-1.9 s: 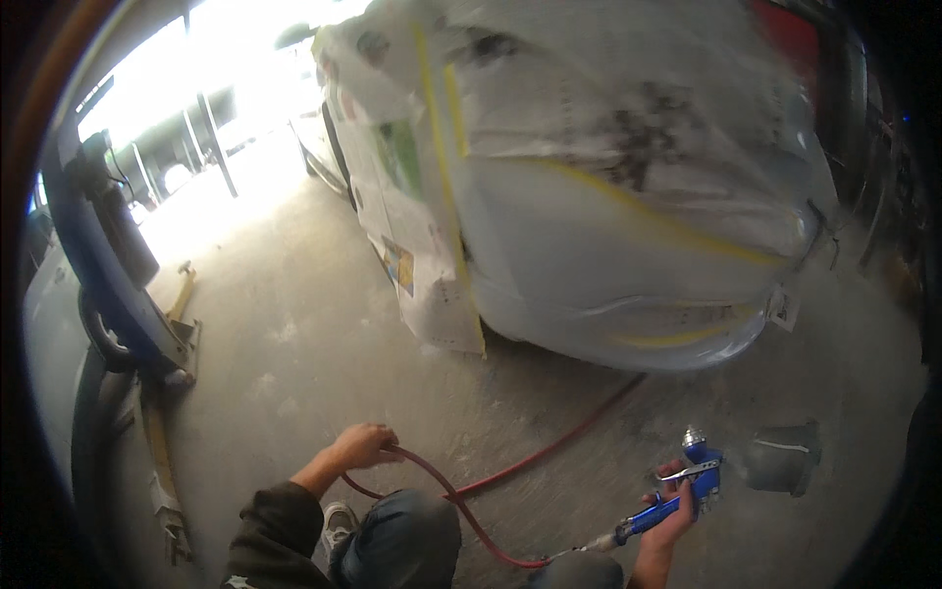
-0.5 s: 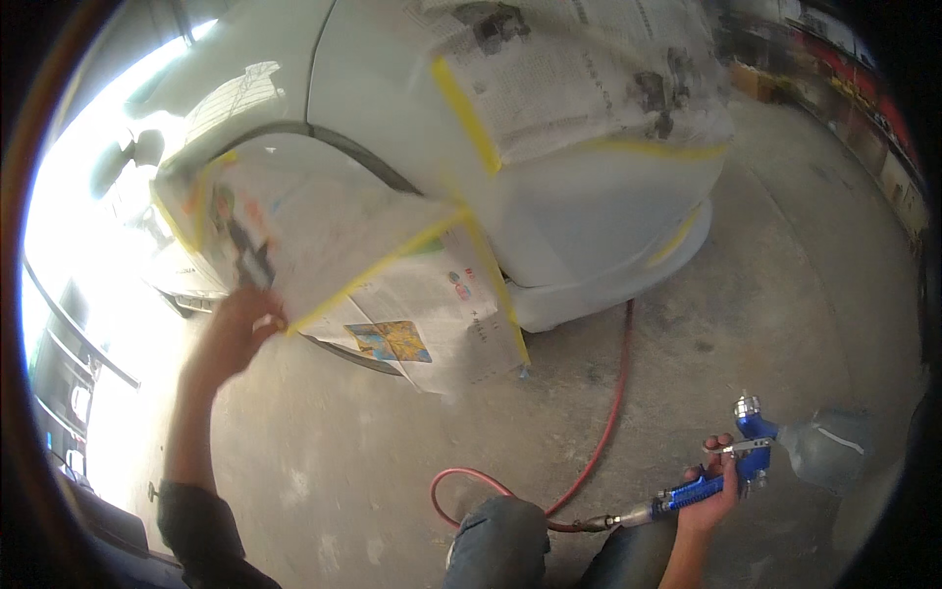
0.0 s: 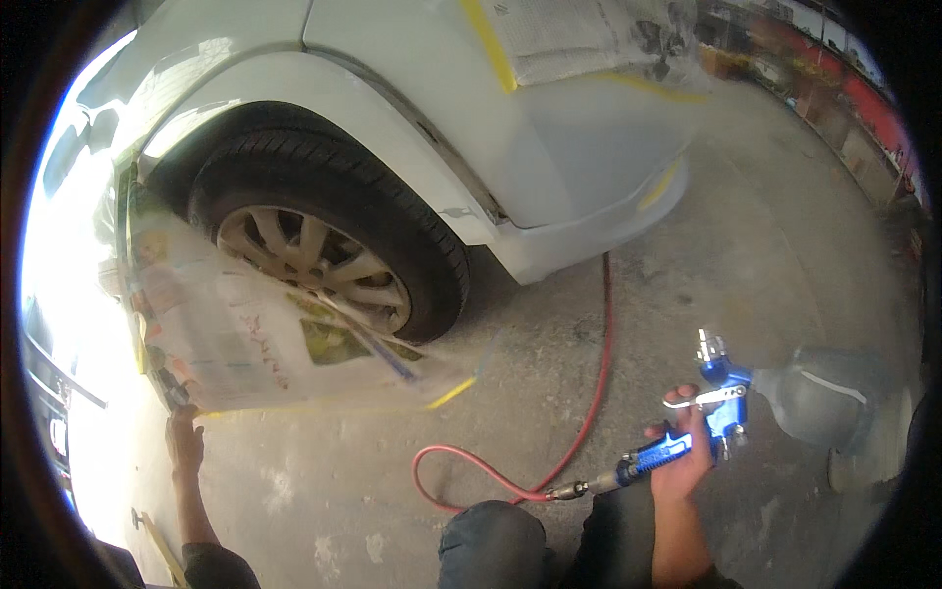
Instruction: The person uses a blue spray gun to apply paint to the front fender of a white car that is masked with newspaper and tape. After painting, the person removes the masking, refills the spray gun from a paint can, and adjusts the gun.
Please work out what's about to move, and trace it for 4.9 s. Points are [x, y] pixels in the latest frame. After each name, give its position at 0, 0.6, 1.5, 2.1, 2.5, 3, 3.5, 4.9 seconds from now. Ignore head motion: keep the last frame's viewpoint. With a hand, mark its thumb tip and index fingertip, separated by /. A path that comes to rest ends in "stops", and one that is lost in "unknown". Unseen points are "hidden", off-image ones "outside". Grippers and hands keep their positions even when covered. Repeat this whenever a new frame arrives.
blue spray gun with cup: [726, 408] [718, 399] [683, 365] [649, 360] [670, 364] [644, 370] [647, 386] [635, 367]
newspaper masking sheet with yellow tape: [265, 331] [178, 377] stops
round gray spray cup lid: [888, 401] [862, 365] [836, 347] [824, 361] [831, 355] [797, 419] [804, 436] [814, 410]
left hand: [191, 423]/[189, 409] [408, 253]/[398, 222] [584, 156]/[566, 166] [550, 147]/[532, 160] [530, 126]/[509, 148] [608, 147]/[579, 148] [609, 160]/[580, 163] [591, 126]/[562, 138]
right hand: [701, 411]/[702, 383] [685, 414]/[676, 389] [643, 374]/[640, 352] [608, 368]/[609, 348] [624, 378]/[626, 356] [606, 369]/[603, 347] [613, 380]/[605, 363] [593, 372]/[585, 351]

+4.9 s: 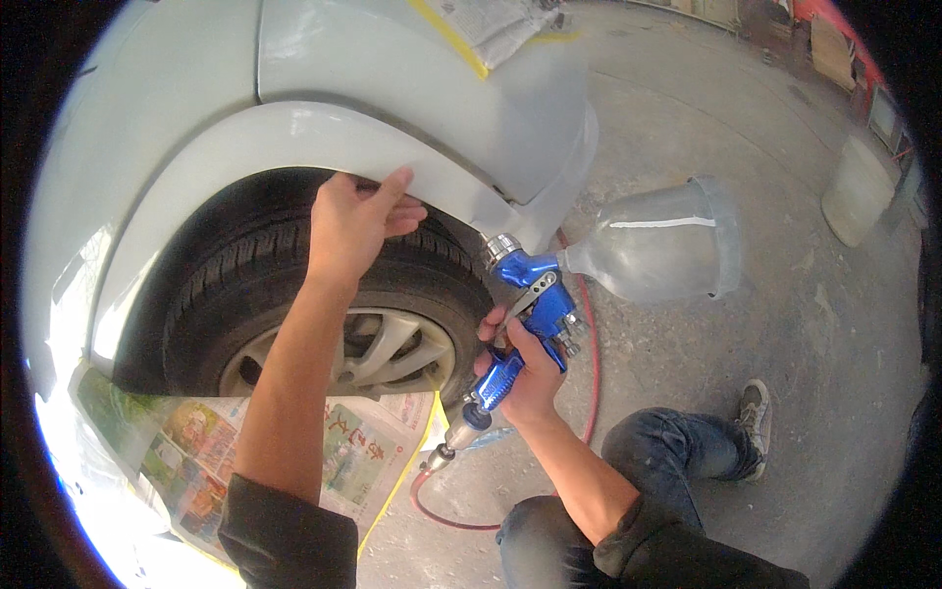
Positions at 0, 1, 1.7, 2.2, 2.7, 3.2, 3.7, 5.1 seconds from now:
blue spray gun with cup: [545, 299] [542, 292] [550, 284] [547, 278] [553, 304] [665, 371] [582, 261] [667, 382]
red air hose: [596, 401] [596, 401] [596, 401] [596, 401] [596, 401] [596, 401] [537, 490] [498, 361]
round gray spray cup lid: [721, 236] [718, 210] [731, 176] [716, 153] [724, 182] [831, 353] [748, 101] [795, 342]
left hand: [405, 168]/[400, 183] [396, 170]/[388, 186] [381, 173]/[375, 188] [383, 177]/[379, 190] [384, 177]/[379, 189] [319, 335]/[320, 319] [456, 498]/[455, 489] [495, 485]/[507, 477]
right hand: [514, 321]/[502, 311] [509, 312]/[496, 306] [520, 307]/[508, 299] [515, 303]/[507, 305] [519, 331]/[514, 314] [626, 378]/[632, 354] [546, 284]/[542, 277] [652, 387]/[655, 381]

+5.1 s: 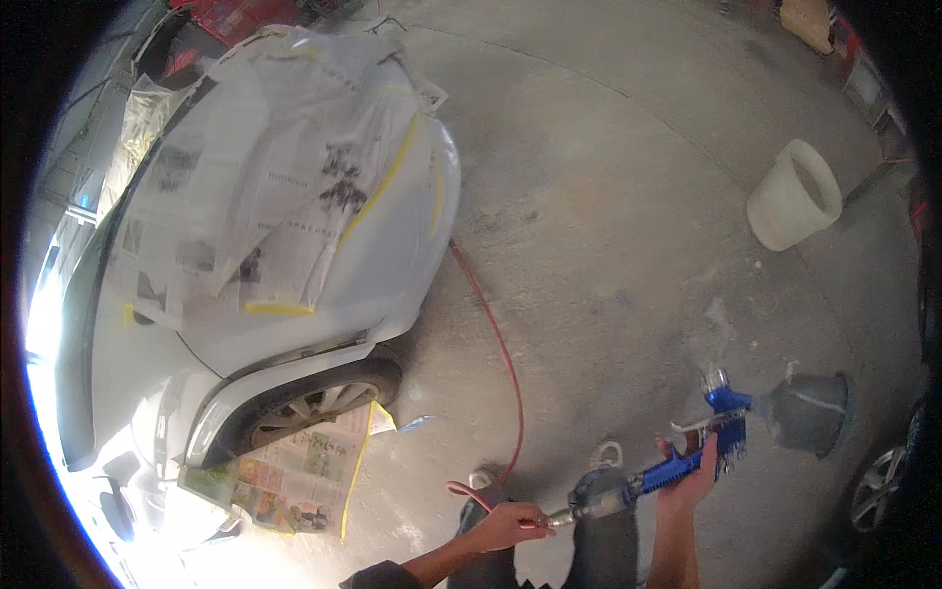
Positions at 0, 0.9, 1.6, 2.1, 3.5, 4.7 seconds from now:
blue spray gun with cup: [727, 427] hidden hidden outside [756, 16] outside
red air hose: [520, 412] [610, 207] [648, 45] outside [578, 45] [542, 19]
round gray spray cup lid: [839, 414] hidden hidden hidden [728, 10] outside
left hand: [550, 534]/[552, 518] [920, 242]/[912, 201] [804, 5]/outside outside [632, 45]/[628, 48] outside/[613, 7]

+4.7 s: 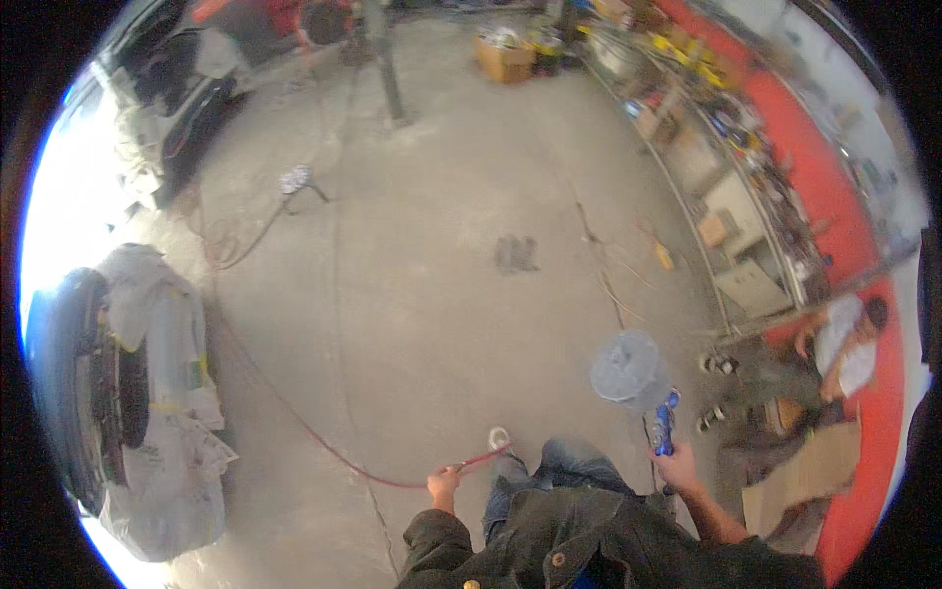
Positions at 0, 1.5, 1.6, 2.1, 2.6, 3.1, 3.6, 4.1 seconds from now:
blue spray gun with cup: [661, 417] outside outside outside outside outside stops
red air hose: [341, 458] [401, 115] [412, 105] [468, 221] stops
round gray spray cup lid: [624, 365] outside outside outside outside outside outside outside
left hand: [453, 463]/[455, 471] [483, 68]/[480, 75] [467, 61]/[464, 70] [461, 85]/[458, 90] [426, 44]/[423, 49] outside outside outside
right hand: [648, 453]/[659, 460] outside outside outside outside outside stops

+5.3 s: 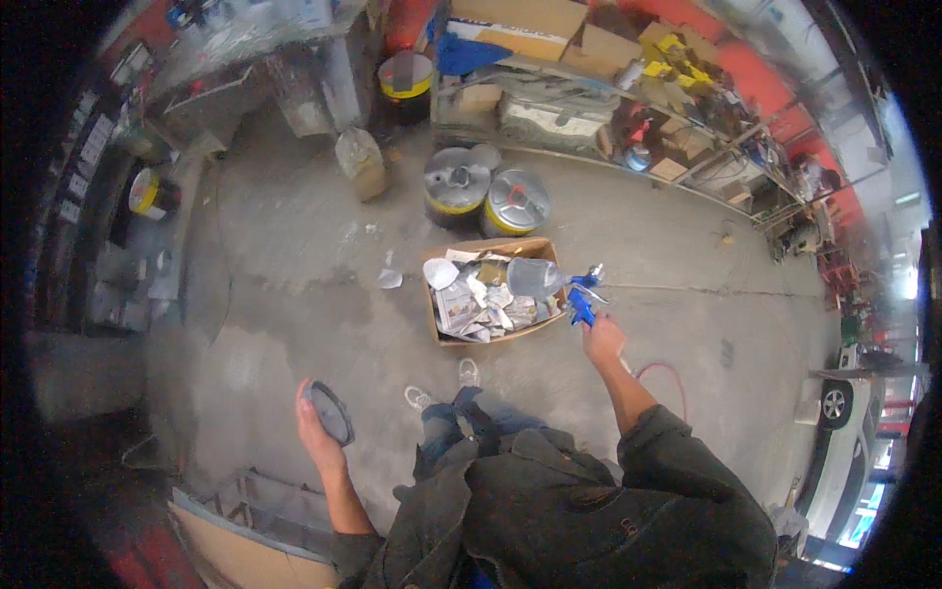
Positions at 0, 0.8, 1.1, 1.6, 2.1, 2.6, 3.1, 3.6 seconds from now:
blue spray gun with cup: [580, 296] [597, 283] [592, 279] [589, 281] [573, 312] [512, 313] [328, 178] [193, 180]
round gray spray cup lid: [330, 414] [341, 388] [334, 392] [332, 405] [324, 403] [249, 388] [126, 318] [133, 334]
left hand: [302, 402]/[311, 381] [304, 364]/[314, 346] [297, 375]/[306, 353] [294, 390]/[303, 369] [284, 400]/[291, 381] [238, 405]/[251, 388] [146, 345]/[166, 329] [167, 376]/[167, 350]
right hand: [585, 326]/[597, 322] [603, 314]/[616, 308] [600, 311]/[613, 303] [597, 310]/[610, 301] [570, 338]/[580, 345] [506, 338]/[516, 346] [326, 207]/[333, 210] [198, 190]/[205, 186]

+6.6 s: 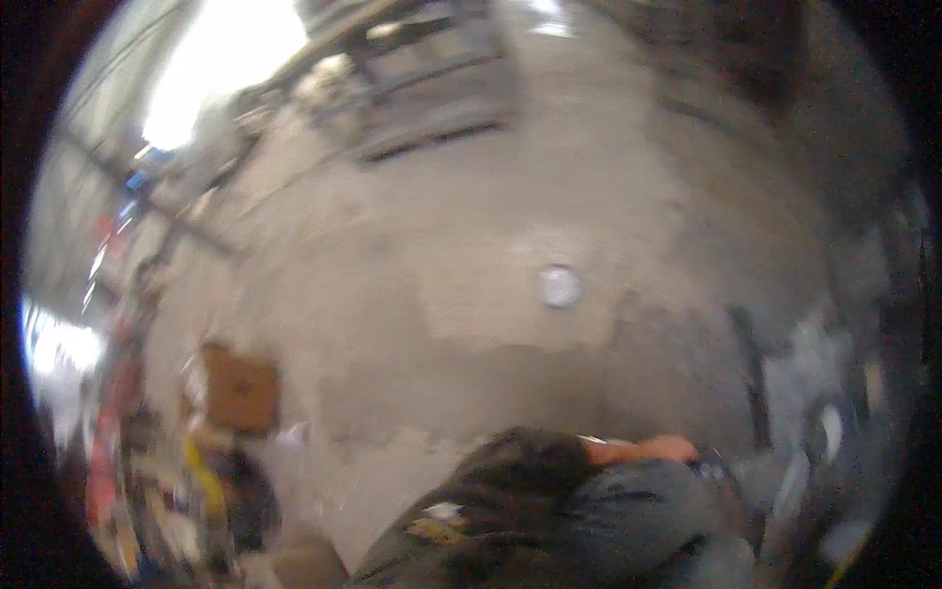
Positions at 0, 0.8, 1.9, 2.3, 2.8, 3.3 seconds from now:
blue spray gun with cup: [717, 471] [657, 442] [659, 439] [678, 445] [679, 436] [643, 404]
black and yellow metal can: hidden [877, 446] [859, 458] hidden [882, 472] [869, 484]
left hand: [690, 479]/[691, 465] [632, 451]/[627, 435] [641, 451]/[632, 438] [657, 455]/[650, 439] [669, 447]/[671, 433] [632, 420]/[631, 410]

